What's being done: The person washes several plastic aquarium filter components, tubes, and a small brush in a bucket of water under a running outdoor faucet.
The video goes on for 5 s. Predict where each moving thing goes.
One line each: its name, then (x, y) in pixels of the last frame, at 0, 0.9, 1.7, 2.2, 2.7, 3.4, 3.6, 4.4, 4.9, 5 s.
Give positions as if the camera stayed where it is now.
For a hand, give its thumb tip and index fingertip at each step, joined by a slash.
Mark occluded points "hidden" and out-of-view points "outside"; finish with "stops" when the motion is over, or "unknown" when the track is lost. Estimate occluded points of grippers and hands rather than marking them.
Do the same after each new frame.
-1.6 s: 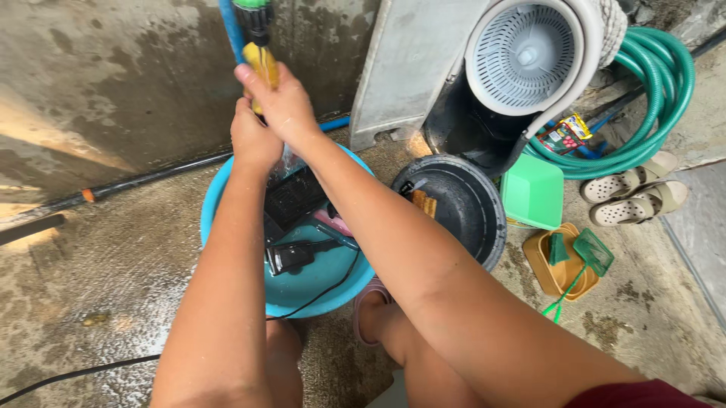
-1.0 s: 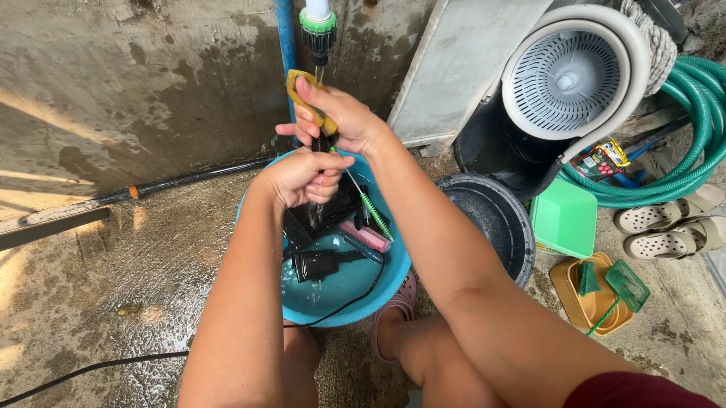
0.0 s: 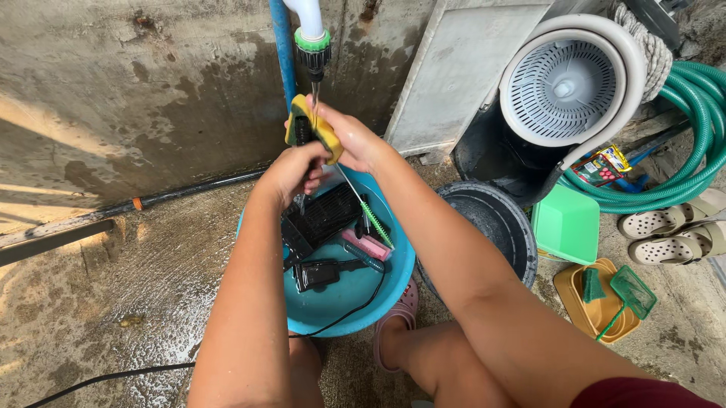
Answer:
yellow and green sponge: (315, 127) hidden hidden (336, 146) (337, 167) (332, 176) (331, 175) (313, 189) (306, 165) (303, 158)
black ribbed elbow fitting: (302, 134) hidden hidden (298, 135) (305, 140) (313, 140) (313, 137) (321, 135) (301, 124) (295, 122)
left hand: (330, 145)/(316, 162) (294, 103)/(298, 120) (297, 94)/(295, 112) (278, 110)/(304, 133) (293, 115)/(321, 136) (300, 107)/(324, 118) (296, 104)/(321, 124) (320, 98)/(314, 130) (277, 91)/(271, 85) (285, 89)/(300, 91)
right hand: (316, 100)/(296, 120) (308, 112)/(311, 128) (312, 100)/(309, 121) (327, 113)/(319, 140) (318, 136)/(316, 157) (318, 142)/(319, 151) (316, 145)/(310, 152) (299, 157)/(292, 170) (299, 99)/(280, 104) (308, 95)/(292, 109)

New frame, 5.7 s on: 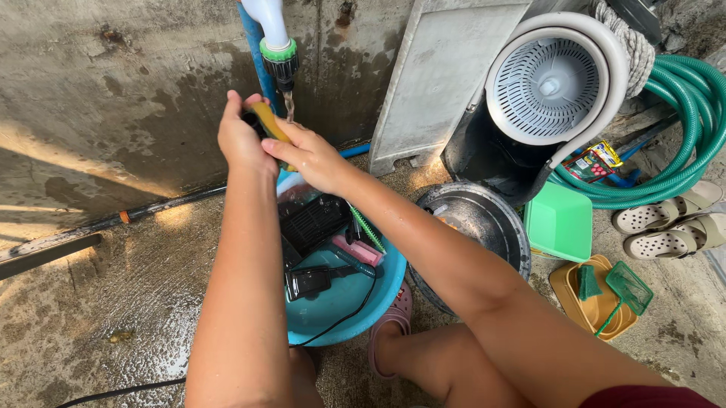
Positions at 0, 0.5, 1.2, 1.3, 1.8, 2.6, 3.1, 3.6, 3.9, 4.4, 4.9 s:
yellow and green sponge: (270, 127) (303, 153) (315, 112) (328, 104) (306, 116) (313, 142) (317, 158) (315, 126) (314, 127) (309, 128) (316, 131)
black ribbed elbow fitting: (252, 120) (272, 111) (300, 133) (303, 138) (272, 138) (300, 164) (278, 137) (293, 147) (288, 153) stops
left hand: (229, 94)/(254, 100) (274, 99)/(285, 101) (280, 108)/(283, 125) (288, 115)/(285, 137) (264, 116)/(276, 123) (303, 146)/(308, 144) (266, 114)/(272, 126) (288, 123)/(293, 137) (293, 146)/(286, 151) (287, 164)/(290, 154) (289, 161)/(291, 152)
right hand: (269, 141)/(260, 118) (307, 107)/(279, 110) (292, 110)/(302, 134) (296, 107)/(309, 122) (302, 80)/(293, 82) (303, 96)/(302, 133) (296, 113)/(287, 128) (292, 114)/(290, 113) (288, 127)/(288, 118) (285, 151)/(286, 127) (289, 138)/(289, 117)

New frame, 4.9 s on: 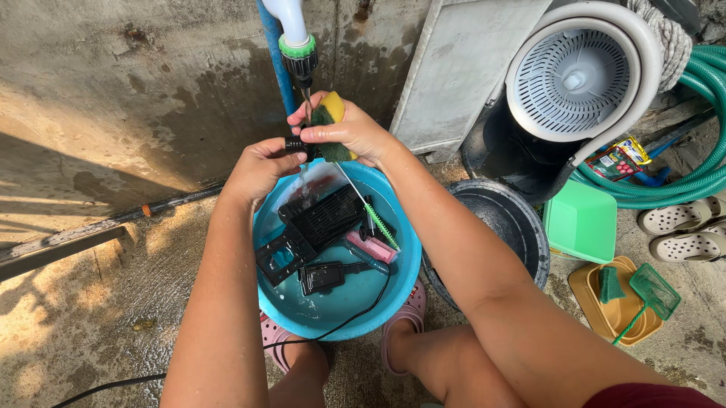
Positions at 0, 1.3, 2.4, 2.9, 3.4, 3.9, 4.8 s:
yellow and green sponge: (331, 127) (326, 160) (355, 184) (327, 170) (322, 167) (341, 198) (336, 198)
black ribbed elbow fitting: (301, 144) (298, 149) hidden hidden (424, 220) stops
left hand: (303, 157)/(305, 148) (294, 159)/(305, 162) (337, 222)/(330, 211) (329, 208)/(318, 197) (325, 186)/(328, 195) (319, 180)/(326, 175) (323, 165)/(324, 157)
right hand: (305, 134)/(305, 112) (286, 125)/(281, 141) (344, 169)/(341, 170) (302, 163)/(305, 172) (309, 133)/(311, 158) (328, 182)/(326, 177) (329, 219)/(329, 226)

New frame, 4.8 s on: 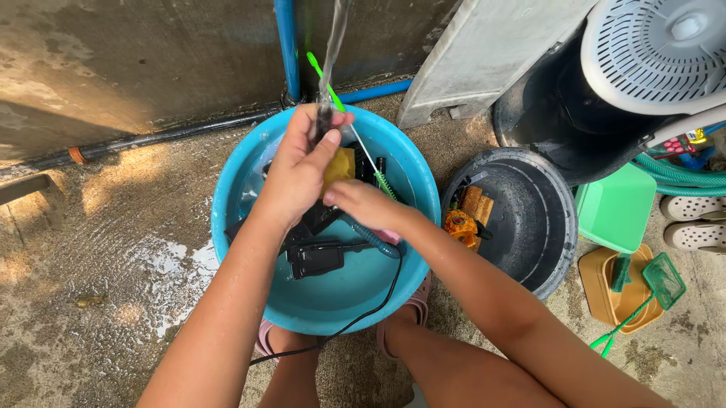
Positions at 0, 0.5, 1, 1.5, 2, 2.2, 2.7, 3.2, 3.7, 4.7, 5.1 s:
yellow and green sponge: (338, 168) (336, 188) (332, 176) (352, 130) (359, 127) (357, 136) (352, 154) (291, 123) (299, 128) (316, 163) (307, 153)
black U-shaped tube: (322, 122) (319, 128) (319, 120) (387, 110) (393, 106) (380, 104) (327, 119) (332, 109) (326, 127) (340, 115) (323, 136)
left hand: (336, 131)/(338, 118) (333, 127)/(334, 116) (330, 131)/(326, 122) (330, 131)/(334, 139) (335, 125)/(342, 141) (338, 144)/(329, 146) (316, 101)/(327, 132) (290, 110)/(299, 100) (284, 97)/(306, 99) (327, 129)/(332, 144) (287, 101)/(326, 127)
right hand: (328, 195)/(327, 201) (332, 141)/(314, 140) (323, 183)/(334, 153) (357, 116)/(339, 96) (359, 103)/(344, 97) (347, 98)/(339, 103) (360, 124)/(337, 131) (320, 103)/(303, 93) (334, 80)/(304, 70) (344, 80)/(323, 93) (342, 152)/(344, 131)

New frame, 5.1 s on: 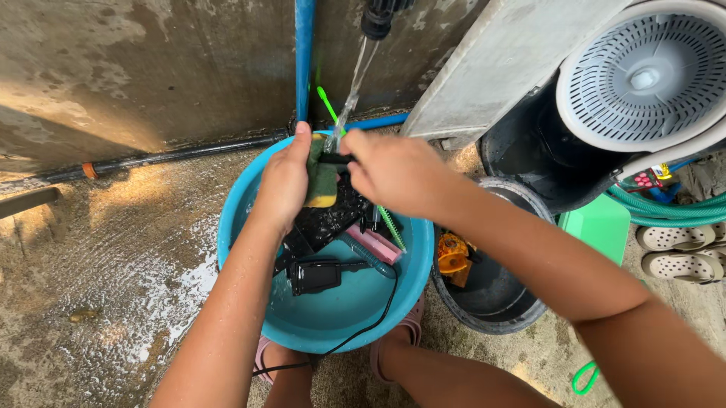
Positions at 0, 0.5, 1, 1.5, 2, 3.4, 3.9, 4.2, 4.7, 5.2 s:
yellow and green sponge: (321, 173) (322, 167) (319, 161) (320, 214) (332, 196) (357, 207) stops
black U-shaped tube: (337, 159) (335, 162) (342, 158) (342, 151) (333, 131) (292, 151) (293, 149) (306, 155) (324, 164) (355, 176)
long green tube brush: (343, 134) (343, 134) (343, 134) (343, 134) (343, 134) (567, 147) (547, 140) (476, 157) (440, 77) (443, 62)
left hand: (304, 127)/(337, 151) (307, 127)/(314, 151) (284, 114)/(316, 144) (321, 178)/(300, 192) (337, 199)/(318, 200) (269, 131)/(297, 130) (271, 131)/(302, 128) (292, 136)/(314, 133) (318, 163)/(312, 149) (359, 163)/(368, 187)
right hand: (353, 173)/(356, 155) (331, 158)/(339, 155) (349, 150)/(347, 154) (350, 142)/(331, 144) (341, 119)/(333, 119) (503, 139)/(509, 136) (475, 131)/(486, 130) (401, 147)/(407, 147) (389, 109)/(390, 106) (465, 47)/(433, 97)

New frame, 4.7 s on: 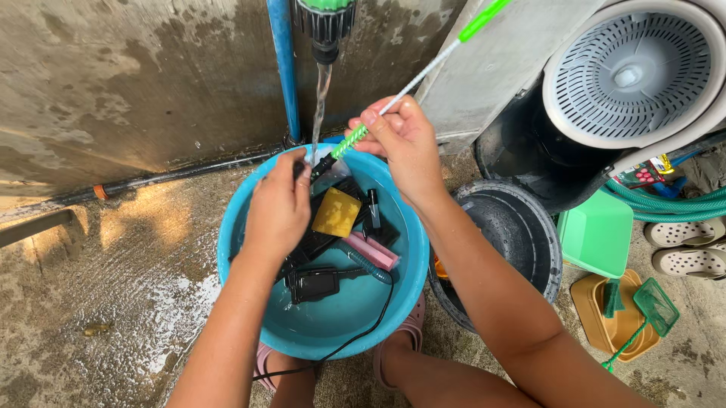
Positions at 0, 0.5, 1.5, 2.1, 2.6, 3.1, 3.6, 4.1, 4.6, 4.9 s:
black U-shaped tube: (311, 170) (340, 181) (311, 166) (299, 169) (274, 147) (268, 135) (275, 137) (286, 174) (287, 182) (305, 192)
long green tube brush: (417, 79) (416, 66) (530, 75) (549, 96) (534, 138) (526, 138) (471, 149) (461, 76) (427, 71) (450, 99)
left hand: (304, 169)/(298, 156) (342, 168)/(353, 190) (323, 170)/(316, 162) (281, 139)/(296, 145) (240, 134)/(284, 119) (236, 126)/(280, 106) (249, 124)/(266, 122) (285, 175)/(293, 174) (290, 183)/(303, 182) (301, 195)/(314, 206)
right hand: (370, 113)/(372, 110) (438, 50)/(410, 100) (477, 99)/(444, 99) (520, 97)/(487, 102) (489, 134)/(468, 134) (486, 133)/(465, 133) (432, 144)/(411, 145) (427, 90)/(410, 97) (393, 93)/(376, 106) (429, 108)/(411, 121)

